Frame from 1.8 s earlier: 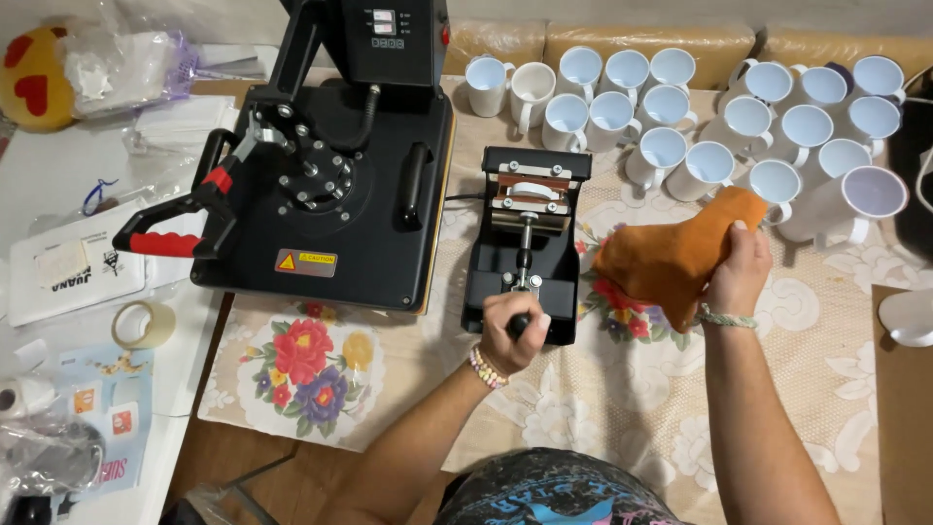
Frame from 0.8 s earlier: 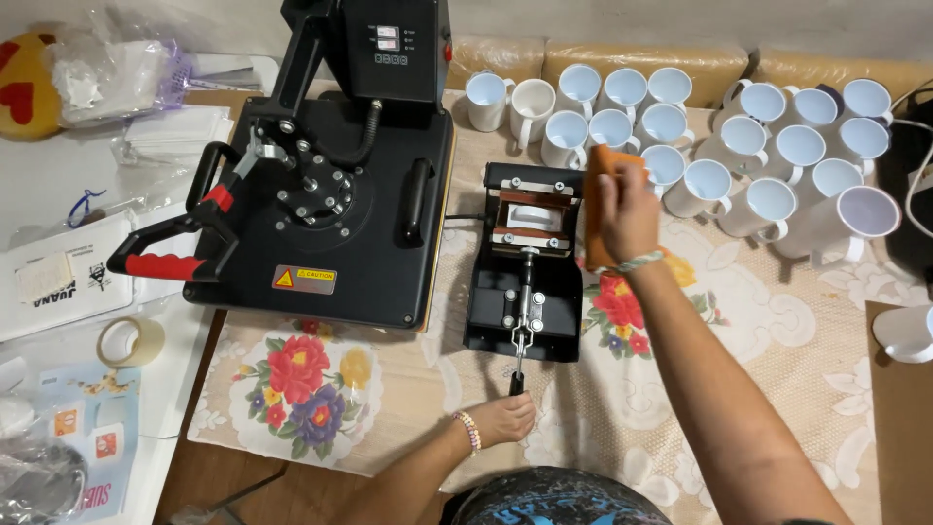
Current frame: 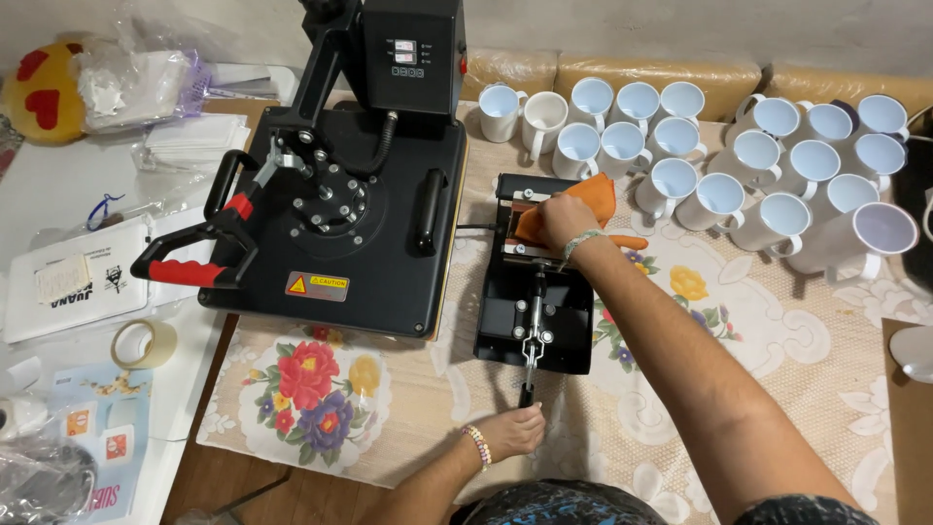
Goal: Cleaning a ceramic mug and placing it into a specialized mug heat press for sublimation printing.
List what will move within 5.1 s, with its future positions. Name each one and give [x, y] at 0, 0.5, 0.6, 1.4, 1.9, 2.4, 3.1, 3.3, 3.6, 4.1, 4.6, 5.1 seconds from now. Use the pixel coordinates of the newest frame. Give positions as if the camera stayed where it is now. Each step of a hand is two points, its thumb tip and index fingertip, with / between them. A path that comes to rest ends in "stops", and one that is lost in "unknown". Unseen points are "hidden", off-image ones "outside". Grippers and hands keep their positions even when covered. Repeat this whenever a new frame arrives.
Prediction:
orange cloth: [576, 209] [593, 215] [597, 228] [709, 341] outside outside outside outside outside [803, 442] [757, 402] [757, 402]
white ceramic mug: hidden hidden hidden [698, 293] [905, 455] outside outside stops
mug press lever with black grip: [526, 400] [527, 399] [527, 398] [523, 402] [511, 402] [502, 402] [494, 399] [486, 399] [496, 398] [507, 404] [514, 411] [517, 408]
left hand: [538, 424]/[535, 426] [536, 423]/[536, 428] [539, 424]/[536, 428] [535, 424]/[534, 428] [534, 429]/[533, 429] [525, 427]/[532, 424] [519, 426]/[529, 418] [508, 429]/[522, 418] [518, 425]/[530, 419] stops
right hand: [546, 225]/[543, 222] [568, 230]/[567, 228] [580, 237]/[580, 230] [719, 310]/[724, 299] [918, 485]/[929, 501] outside outside outside outside [896, 410]/[893, 408] [619, 300]/[625, 287] [598, 280]/[605, 268]

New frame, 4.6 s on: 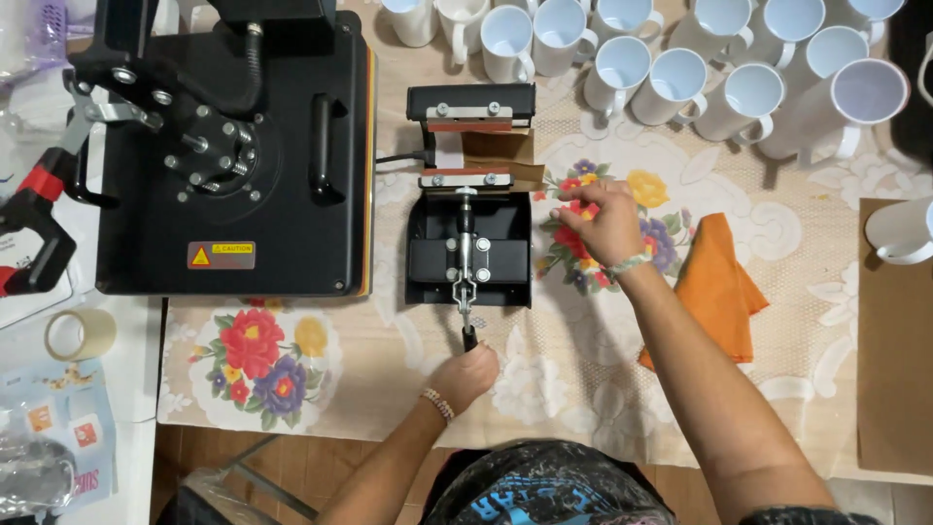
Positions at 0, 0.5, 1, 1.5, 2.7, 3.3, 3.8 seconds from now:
brown protective sheet: [500, 155] [498, 153] [499, 154] [614, 250] [640, 283] [634, 281] [631, 280]
left hand: [484, 356]/[486, 362] [479, 355]/[482, 361] [480, 354]/[482, 360] [481, 357]/[484, 363] [572, 301]/[568, 297] [564, 298]/[558, 295] [566, 300]/[559, 295]
right hand: [562, 214]/[566, 197] [538, 193]/[545, 178] [539, 192]/[545, 185] [674, 285]/[686, 262] [759, 311]/[776, 294] [707, 229]/[726, 207] [684, 119]/[711, 88]

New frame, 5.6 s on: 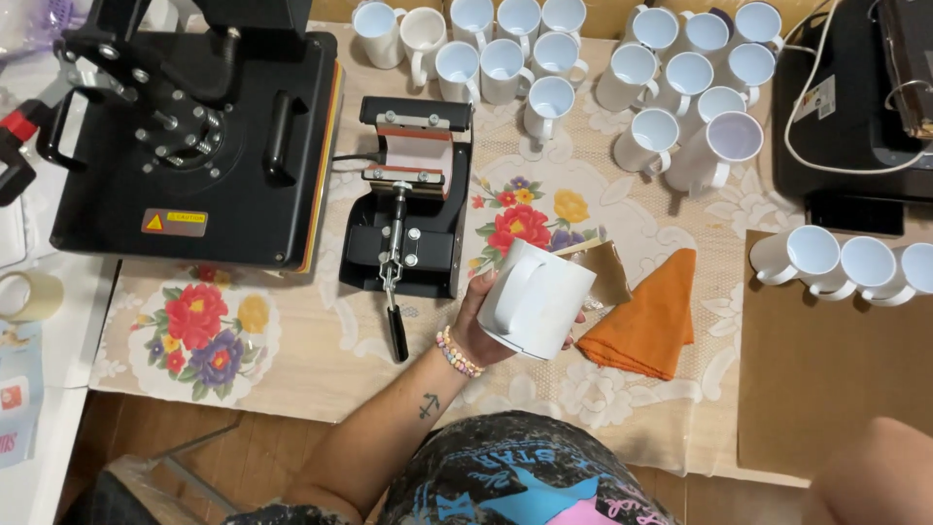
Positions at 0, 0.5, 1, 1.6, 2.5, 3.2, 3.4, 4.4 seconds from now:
white ceramic mug: [535, 299] [546, 310] [544, 311] [547, 306] [566, 288] [573, 286] [573, 286] [567, 280]
brown protective sheet: [602, 273] [602, 273] [602, 273] [602, 273] [556, 292] [556, 291] [549, 290] [564, 283]
left hand: [491, 265]/[565, 268] [496, 273]/[576, 276] [500, 279]/[566, 272] [536, 320]/[547, 267] [513, 307]/[493, 310] [510, 306]/[504, 305] [511, 302]/[503, 304] [549, 309]/[554, 296]

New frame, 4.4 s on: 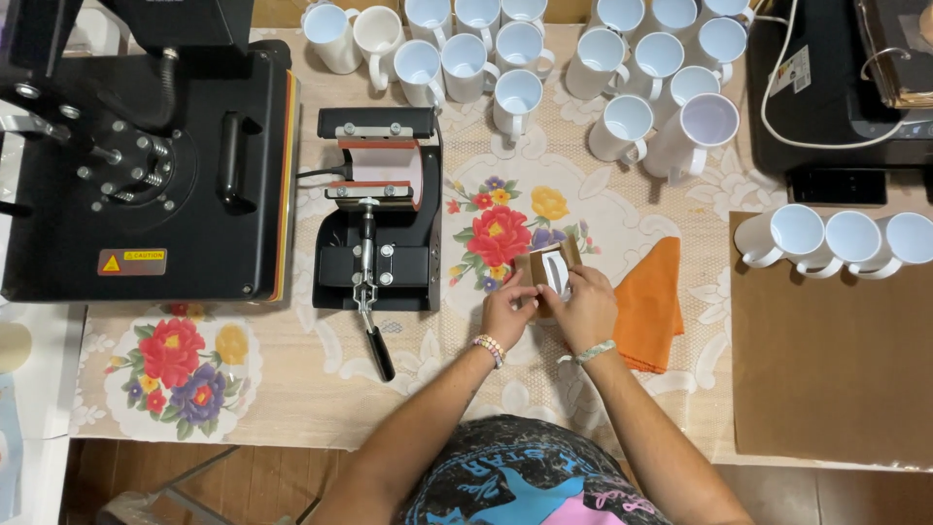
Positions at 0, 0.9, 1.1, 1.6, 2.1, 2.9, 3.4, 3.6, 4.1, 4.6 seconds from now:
white ceramic mug: [551, 273] [545, 276] [539, 278] [519, 283] [511, 301] [536, 425] [494, 318] [495, 311] [501, 311] [491, 303]
brown protective sheet: [548, 277] [539, 281] [541, 288] [520, 297] [531, 320] [541, 392] [493, 338] [491, 333] [495, 328] [489, 320]
left hand: [535, 304]/[539, 291] [533, 296]/[497, 290] [525, 301]/[498, 259] [545, 305]/[525, 244] [532, 367]/[516, 260] [522, 408]/[526, 357] [487, 337]/[488, 254] [488, 316]/[501, 254] [493, 297]/[493, 249] [504, 318]/[451, 248]
right hand: [543, 290]/[563, 281] [553, 292]/[567, 283] [558, 295]/[576, 287] [544, 303]/[563, 288] [553, 335]/[573, 312] [606, 416]/[622, 409] [568, 442]/[546, 329] [520, 440]/[526, 337] [506, 402]/[509, 331] [515, 354]/[533, 344]

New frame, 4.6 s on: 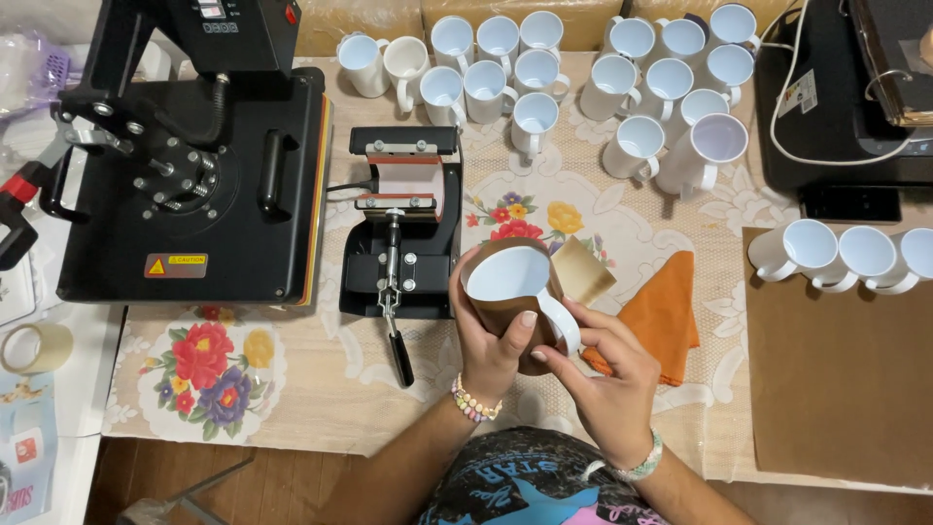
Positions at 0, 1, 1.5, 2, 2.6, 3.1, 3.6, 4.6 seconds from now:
white ceramic mug: [516, 303] [548, 374] [595, 309] [614, 269] [565, 298] [559, 293] [538, 301] [532, 355]
brown protective sheet: [515, 318] [565, 319] [573, 334] [611, 284] [561, 305] [558, 301] [559, 308] [564, 372]
scorched tan paper sheet: [580, 271] [580, 271] [555, 293] [546, 300] [577, 273] [549, 293] [533, 318] [560, 316]
left hand: [530, 314]/[479, 251] [566, 456]/[504, 281] [606, 386]/[533, 248] [512, 317]/[489, 321] [545, 311]/[540, 312] [532, 299]/[523, 271] [553, 333]/[539, 259] [545, 399]/[529, 298]
right hand: [539, 350]/[556, 341] [605, 390]/[620, 382] [619, 349]/[630, 321] [633, 288]/[652, 285] [573, 303]/[585, 298] [582, 302]/[596, 299] [564, 311]/[580, 309] [589, 390]/[594, 381]

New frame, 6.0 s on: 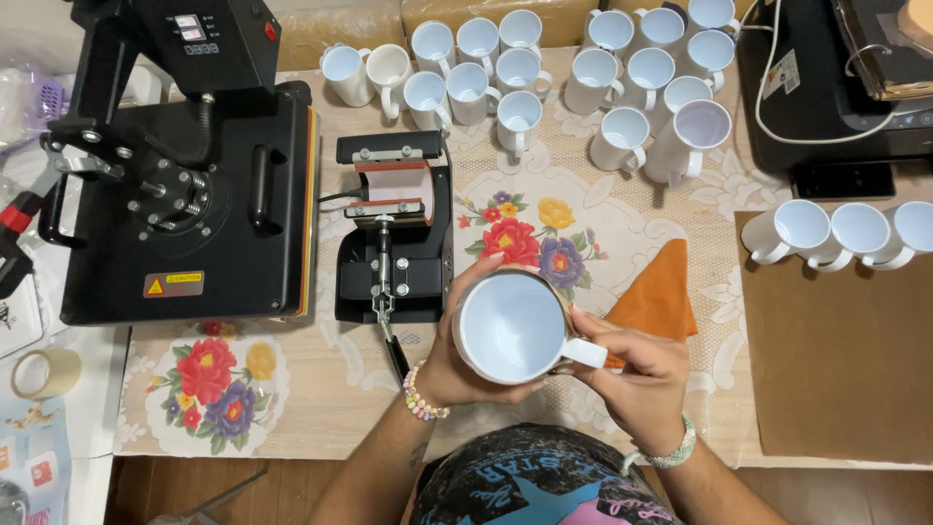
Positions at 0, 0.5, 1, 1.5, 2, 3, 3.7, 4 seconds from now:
white ceramic mug: [513, 327] [521, 314] [562, 314] [567, 306] [534, 331] [462, 198] [429, 190] [415, 187]
brown protective sheet: [525, 277] [531, 267] [579, 245] [584, 254] [535, 335] [456, 197] [423, 192] [411, 188]
scorched tan paper sheet: [510, 335] [517, 330] [559, 317] [560, 318] [521, 366] [462, 212] [427, 198] [414, 196]
left hand: [531, 393]/[497, 260] [539, 377]/[494, 254] [520, 352]/[522, 300] [559, 404]/[565, 331] [544, 410]/[513, 270] [422, 373]/[410, 356] [426, 376]/[416, 355] [427, 373]/[417, 352]
right hand: [561, 368]/[576, 339] [560, 360]/[575, 342] [593, 318]/[587, 320] [583, 326]/[604, 330] [561, 367]/[585, 350] [475, 205]/[486, 201] [435, 202]/[439, 184] [425, 193]/[425, 179]

